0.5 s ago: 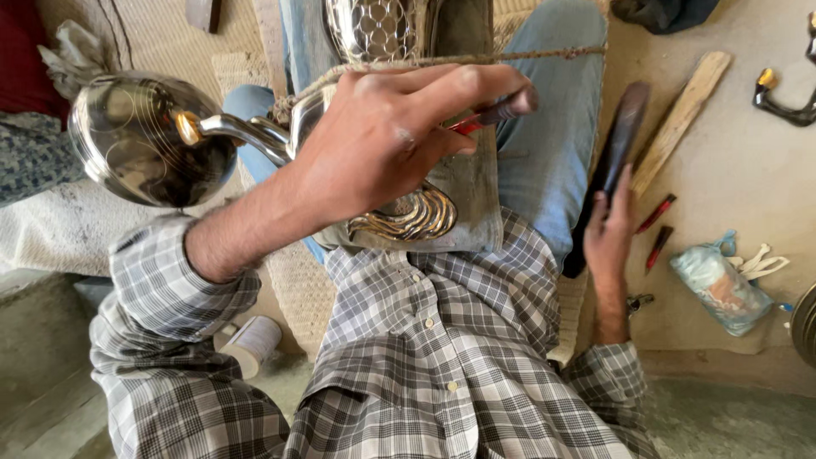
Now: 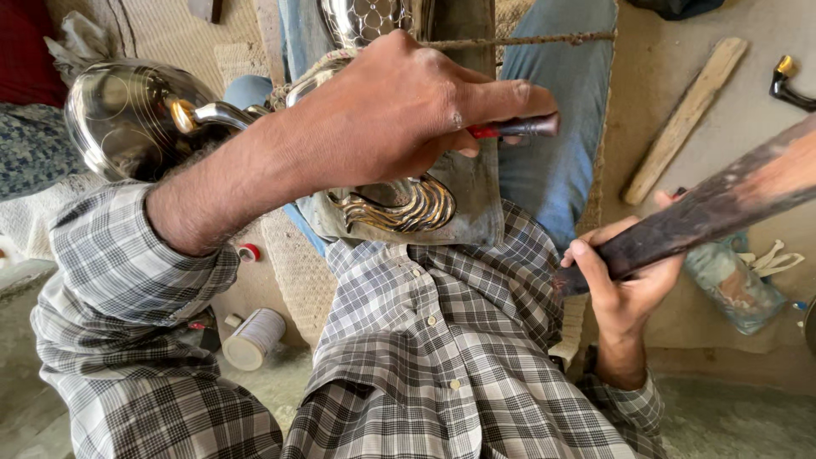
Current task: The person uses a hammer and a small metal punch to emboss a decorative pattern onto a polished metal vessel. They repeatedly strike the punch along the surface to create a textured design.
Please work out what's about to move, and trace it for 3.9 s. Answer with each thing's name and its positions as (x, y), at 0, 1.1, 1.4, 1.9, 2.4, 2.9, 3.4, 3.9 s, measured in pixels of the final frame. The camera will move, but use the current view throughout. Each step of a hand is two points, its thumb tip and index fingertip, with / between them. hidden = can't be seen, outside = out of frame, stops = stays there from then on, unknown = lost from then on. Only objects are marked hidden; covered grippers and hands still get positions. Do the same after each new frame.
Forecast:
dark wooden mallet stick: (714, 207) (600, 119) (582, 117) (619, 149) (648, 162) (661, 171) (641, 146) (618, 115)
small metal punch with red band: (507, 128) (428, 123) (409, 123) (485, 130) (508, 136) (512, 143) (515, 135) (461, 109)
left hand: (478, 139)/(552, 97) (428, 125)/(425, 91) (425, 132)/(401, 94) (441, 133)/(485, 103) (459, 141)/(534, 105) (463, 148)/(543, 120) (429, 134)/(525, 104) (429, 119)/(455, 91)
right hand: (579, 243)/(653, 200) (673, 190)/(704, 133) (677, 191)/(672, 133) (649, 193)/(713, 142) (579, 210)/(668, 177) (594, 210)/(698, 173) (592, 202)/(685, 145) (629, 168)/(694, 119)

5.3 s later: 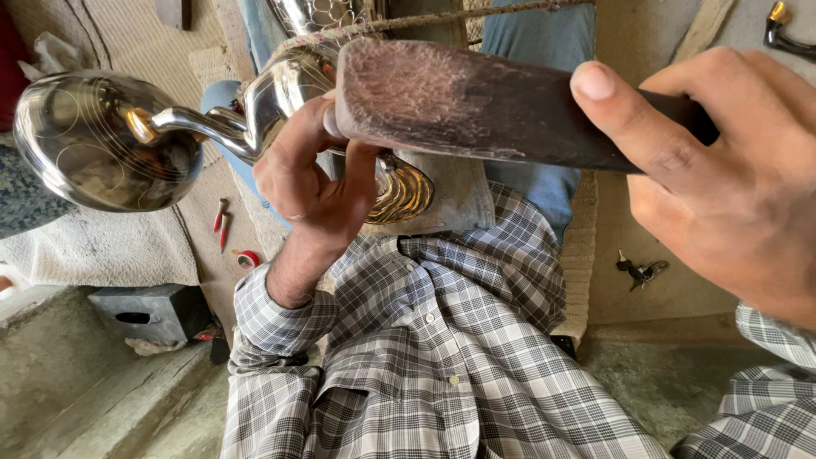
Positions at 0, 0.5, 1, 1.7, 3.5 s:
dark wooden mallet stick: (516, 111) (532, 99) (530, 112) (652, 109) (667, 124)
small metal punch with red band: (334, 124) hidden hidden (482, 111) hidden
left hand: (368, 120)/(324, 103) (370, 127)/(356, 112) (405, 118)/(408, 95) (406, 111)/(482, 82) outside
right hand: (660, 124)/(576, 103) (642, 147)/(585, 97) (643, 145)/(620, 89) (560, 184)/(631, 118) (614, 177)/(691, 133)

